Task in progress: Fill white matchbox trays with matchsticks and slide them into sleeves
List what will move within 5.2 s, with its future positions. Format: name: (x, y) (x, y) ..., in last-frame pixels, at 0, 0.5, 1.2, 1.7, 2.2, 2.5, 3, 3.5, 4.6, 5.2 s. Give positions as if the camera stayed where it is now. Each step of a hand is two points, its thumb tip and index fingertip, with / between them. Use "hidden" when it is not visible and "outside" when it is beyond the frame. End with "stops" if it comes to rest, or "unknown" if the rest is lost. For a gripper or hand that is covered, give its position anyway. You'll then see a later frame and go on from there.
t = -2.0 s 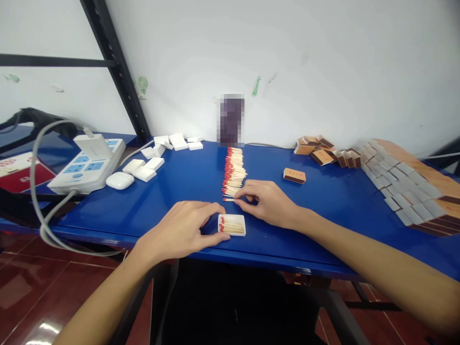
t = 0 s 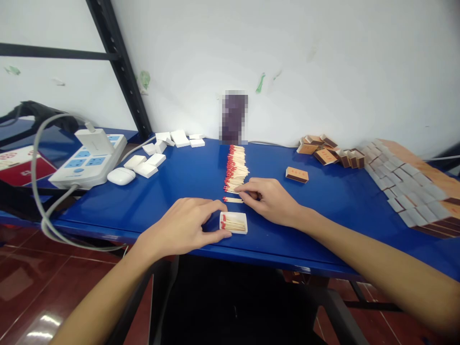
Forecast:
right hand: (241, 193)/(234, 196) (241, 195)/(236, 200) (241, 192)/(241, 196) (237, 192)/(237, 197) (238, 189)/(237, 195) (237, 191)/(238, 198) (238, 194)/(236, 194) (233, 202)/(232, 196) stops

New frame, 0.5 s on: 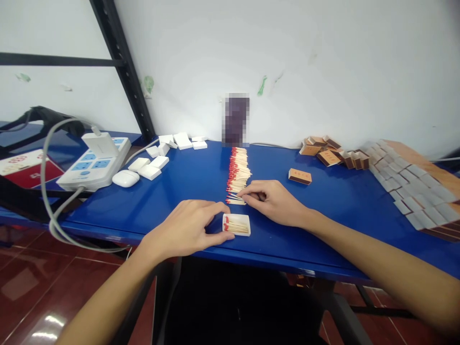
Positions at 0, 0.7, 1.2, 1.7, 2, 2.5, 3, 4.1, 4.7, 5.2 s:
right hand: (244, 197)/(239, 201) (244, 193)/(244, 197) (240, 194)/(240, 198) (241, 191)/(240, 196) (240, 192)/(241, 199) (241, 196)/(239, 195) (236, 203)/(235, 197) (238, 203)/(237, 206) (239, 204)/(236, 206) (242, 202)/(239, 204)

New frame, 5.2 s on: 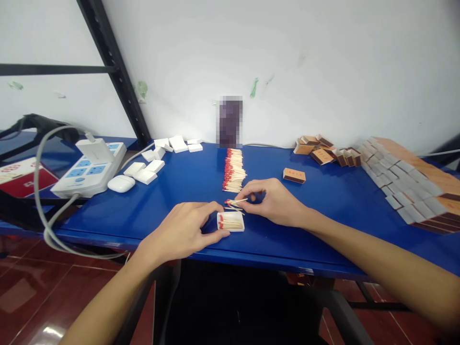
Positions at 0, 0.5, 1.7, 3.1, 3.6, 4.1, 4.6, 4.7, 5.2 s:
small bunch of red-tipped matchsticks: (234, 204) (231, 213) (232, 206) (228, 226) (228, 226) (227, 225) hidden hidden hidden
red-tipped matchstick: hidden hidden hidden (234, 204) (234, 204) (234, 204) (238, 204) (236, 207) (227, 215)
left hand: (228, 230)/(223, 217) (228, 230)/(223, 216) (227, 232)/(215, 230) (229, 237)/(220, 224) (230, 238)/(220, 223) (227, 238)/(220, 222) (227, 238)/(223, 229) (228, 238)/(225, 228) (223, 231)/(219, 217)
right hand: (237, 203)/(235, 206) (232, 224)/(227, 219) (234, 206)/(231, 199) (233, 228)/(230, 231) (240, 227)/(239, 233) (234, 234)/(239, 238) (245, 207)/(247, 208) (245, 207)/(248, 211) (238, 219)/(240, 221)

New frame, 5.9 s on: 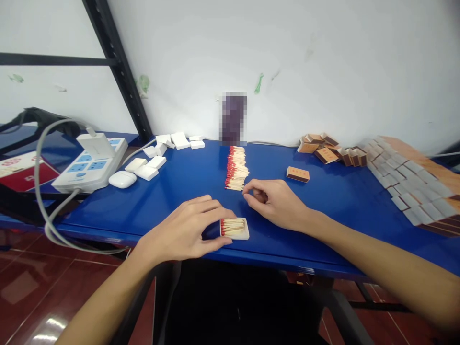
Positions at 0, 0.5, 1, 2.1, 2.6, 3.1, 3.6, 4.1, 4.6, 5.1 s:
left hand: (231, 241)/(234, 222) (229, 242)/(233, 227) (230, 242)/(232, 227) (231, 239)/(235, 208) stops
right hand: (247, 195)/(247, 199) (242, 190)/(238, 187) (244, 196)/(243, 199) (248, 197)/(250, 199) (245, 198)/(245, 200) (246, 200)/(244, 201) (243, 191)/(239, 191) stops

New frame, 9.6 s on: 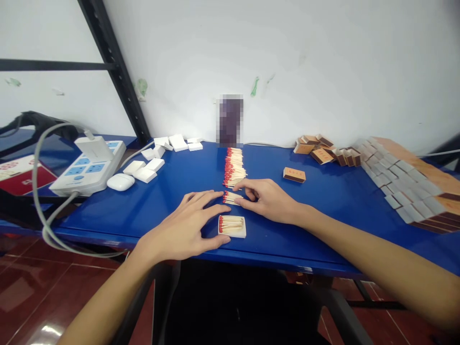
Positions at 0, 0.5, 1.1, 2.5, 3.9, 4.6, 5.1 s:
white matchbox tray: (232, 226) (232, 226) (232, 226) (229, 225) (228, 217) stops
small bunch of red-tipped matchsticks: (232, 198) (232, 199) (232, 198) (230, 200) (226, 214) stops
left hand: (229, 239)/(233, 210) (229, 239)/(232, 211) (229, 240)/(232, 211) (228, 238)/(226, 217) (227, 226)/(222, 213) (224, 228)/(213, 220) (224, 228)/(216, 222)
right hand: (236, 199)/(233, 191) (235, 197)/(233, 191) (236, 194)/(235, 190) (236, 200)/(235, 203) (233, 217)/(226, 220) (237, 204)/(228, 193) (232, 218)/(225, 213)

